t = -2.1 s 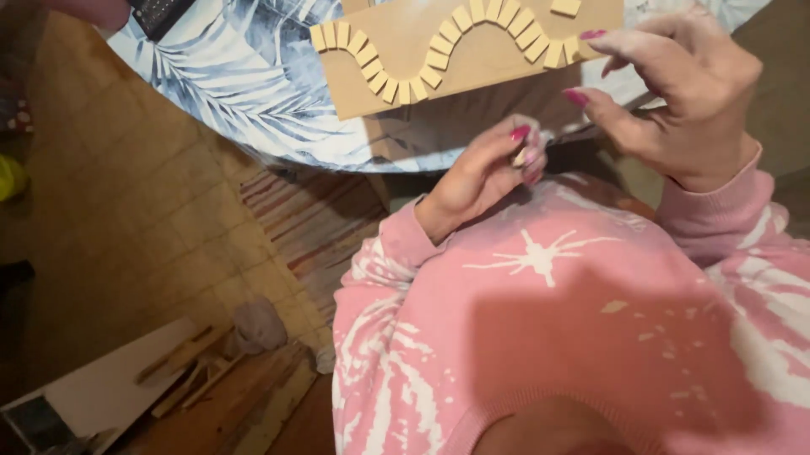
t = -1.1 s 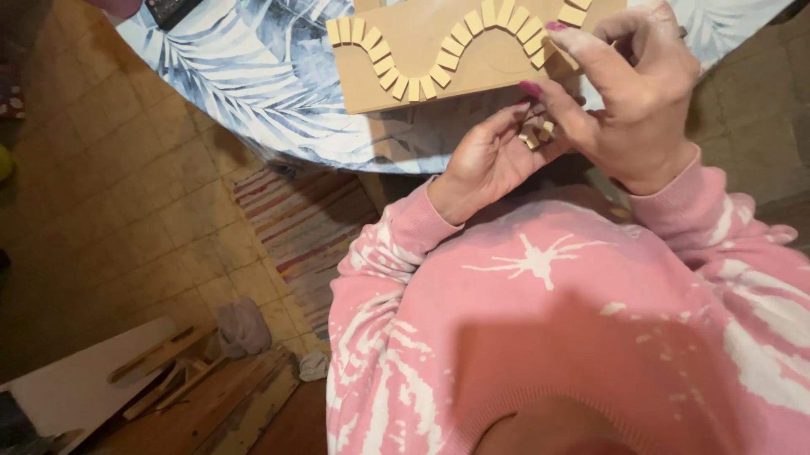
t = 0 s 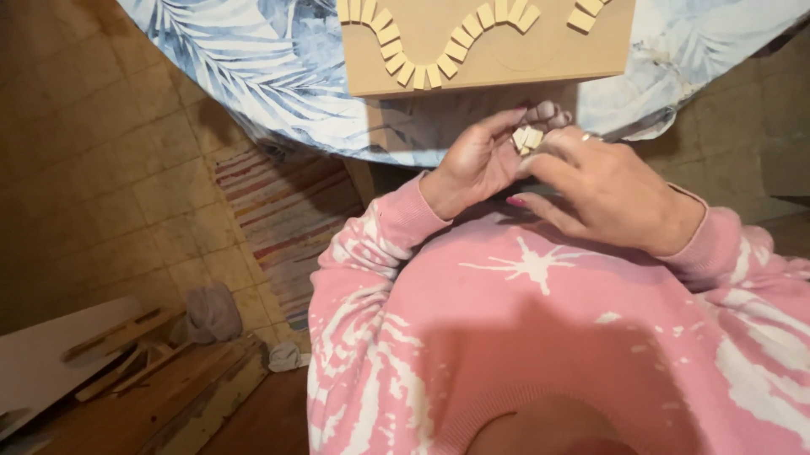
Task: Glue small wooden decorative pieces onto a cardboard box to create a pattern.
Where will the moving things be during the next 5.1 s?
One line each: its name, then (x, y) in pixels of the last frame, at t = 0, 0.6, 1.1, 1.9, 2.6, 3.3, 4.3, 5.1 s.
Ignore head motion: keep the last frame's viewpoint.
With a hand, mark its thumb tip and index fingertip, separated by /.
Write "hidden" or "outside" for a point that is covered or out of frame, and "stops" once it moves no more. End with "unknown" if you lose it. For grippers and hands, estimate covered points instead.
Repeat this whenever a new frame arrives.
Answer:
handful of small wooden tiles: (528, 139) (521, 155) (515, 168) (505, 171) (506, 174) stops
left hand: (520, 110)/(553, 111) (530, 133)/(554, 137) (514, 135)/(531, 147) (507, 144)/(511, 160) (505, 145)/(513, 157) (503, 148)/(521, 153) (504, 148)/(520, 156) (509, 146)/(516, 161)
right hand: (521, 199)/(526, 165) (536, 182)/(513, 161) (546, 157)/(550, 142) (644, 85)/(601, 59) (640, 81)/(604, 52) (600, 71)/(610, 65) (601, 80)/(616, 66) (594, 74)/(614, 66)

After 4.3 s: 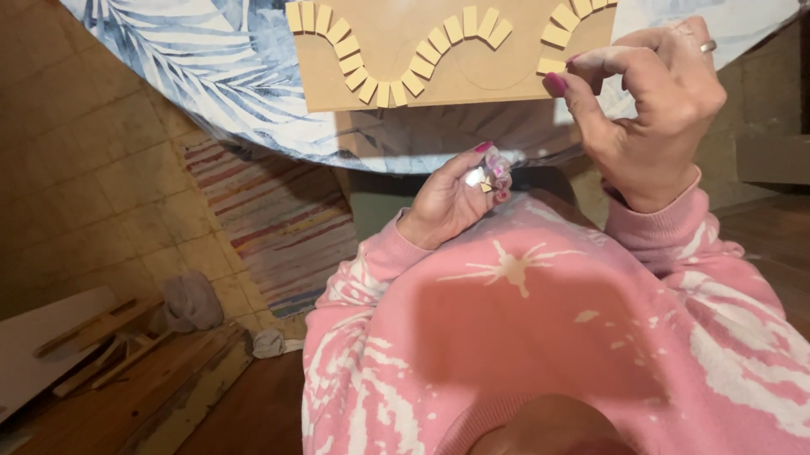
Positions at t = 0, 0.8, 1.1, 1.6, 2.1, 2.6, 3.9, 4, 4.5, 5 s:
handful of small wooden tiles: (480, 181) (481, 181) (481, 180) (481, 180) (499, 172) (498, 166) (475, 201) hidden hidden hidden
small wooden tile: hidden hidden hidden hidden hidden hidden (548, 82) (551, 80) (537, 83) (525, 87)
left hand: (477, 149)/(494, 158) (482, 148)/(490, 164) (483, 149)/(490, 164) (482, 148)/(490, 164) (484, 134)/(535, 142) (473, 124)/(539, 121) (497, 164)/(482, 199) (489, 167)/(472, 206) (505, 153)/(503, 132) (504, 138)/(505, 96)
right hand: (571, 88)/(586, 75) (564, 81)/(583, 74) (563, 80)/(581, 73) (565, 80)/(586, 67) (536, 176)/(541, 146) (526, 179)/(528, 150) (570, 91)/(579, 84) (575, 93)/(585, 81) (553, 94)/(566, 89) (544, 100)/(558, 91)

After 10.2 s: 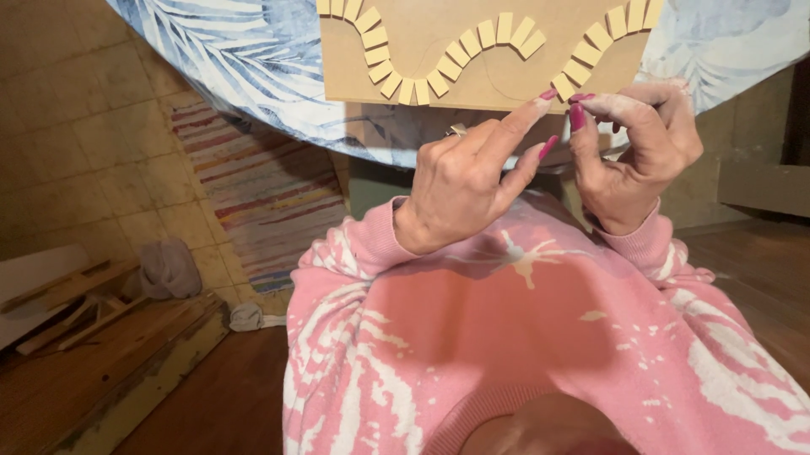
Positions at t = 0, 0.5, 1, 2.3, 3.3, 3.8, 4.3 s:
handful of small wooden tiles: hidden hidden hidden (514, 181) (502, 195) stops
small wooden tile: hidden hidden hidden (556, 170) (561, 100) (562, 80) hidden
left hand: (536, 147)/(542, 94) (536, 149)/(540, 98) (543, 171)/(556, 125) (493, 149)/(549, 149) (498, 178)/(516, 177) stops
right hand: (577, 108)/(590, 100) (577, 108)/(592, 98) (588, 117)/(601, 105) (551, 176)/(566, 164) (566, 123)/(591, 85) (572, 94)/(579, 81) (582, 106)/(592, 84)

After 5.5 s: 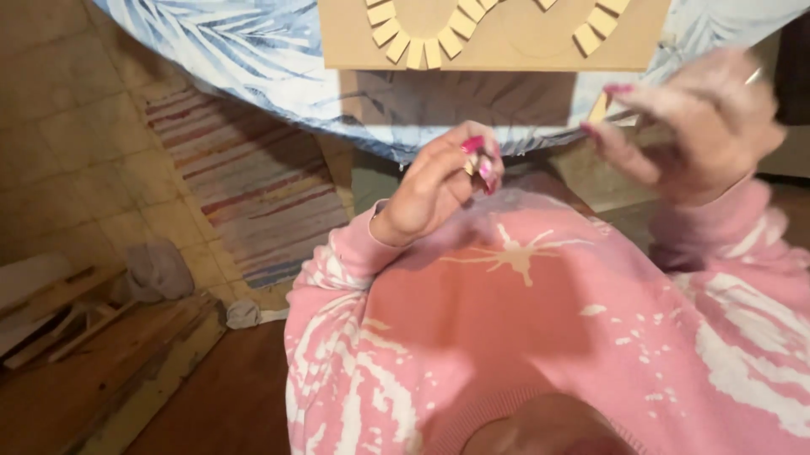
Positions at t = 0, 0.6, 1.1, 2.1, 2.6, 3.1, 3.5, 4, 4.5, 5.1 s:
handful of small wooden tiles: (471, 163) hidden hidden hidden hidden (509, 158) (502, 149) (505, 154) (501, 170) (501, 173)
small wooden tile: (599, 107) (561, 76) (562, 78) (563, 73) (564, 72) (587, 85) stops
small wooden tile: hidden hidden hidden hidden hidden hidden hidden (524, 153) (571, 89) (565, 84)
left hand: (465, 148)/(484, 150) (503, 164)/(509, 191) (504, 169)/(511, 193) (502, 169)/(512, 189) (505, 167)/(511, 190) (496, 136)/(538, 132) (462, 117)/(536, 106) (474, 124)/(542, 105) (489, 136)/(543, 128) (490, 150)/(540, 133)
right hand: (601, 120)/(623, 91) (575, 98)/(583, 52) (561, 98)/(587, 57) (574, 91)/(587, 52) (569, 85)/(590, 49) (595, 183)/(629, 152) (548, 168)/(556, 130) (531, 160)/(543, 140) (599, 101)/(606, 78) (583, 97)/(594, 65)

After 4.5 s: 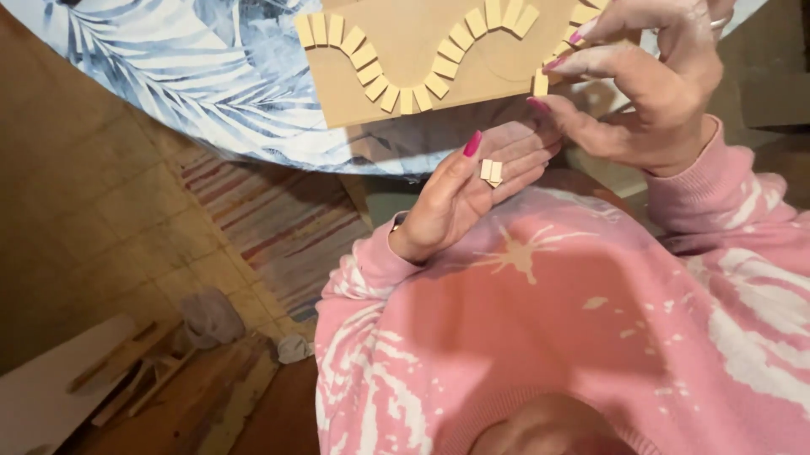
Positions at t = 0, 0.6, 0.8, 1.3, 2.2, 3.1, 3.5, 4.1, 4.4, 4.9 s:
handful of small wooden tiles: (491, 172) (491, 174) (491, 174) (493, 175) (482, 149) (488, 151) (490, 152) hidden hidden hidden
small wooden tile: (540, 85) (531, 81) (534, 80) (540, 79) (575, 70) stops
small wooden tile: hidden hidden hidden hidden hidden (485, 146) hidden hidden hidden (558, 85)
left hand: (471, 143)/(527, 124) (474, 155)/(524, 129) (477, 157)/(523, 129) (479, 159)/(525, 130) (447, 120)/(518, 89) (455, 120)/(525, 98) (469, 123)/(519, 128) (501, 149)/(499, 169) (501, 151)/(499, 171) (500, 153)/(493, 174)
right hand: (569, 90)/(567, 69) (551, 91)/(551, 60) (554, 92)/(554, 62) (551, 90)/(560, 63) (493, 157)/(502, 132) (491, 154)/(500, 134) (600, 83)/(632, 61) (578, 105)/(580, 96) (566, 105)/(554, 102) (562, 110)/(597, 64)

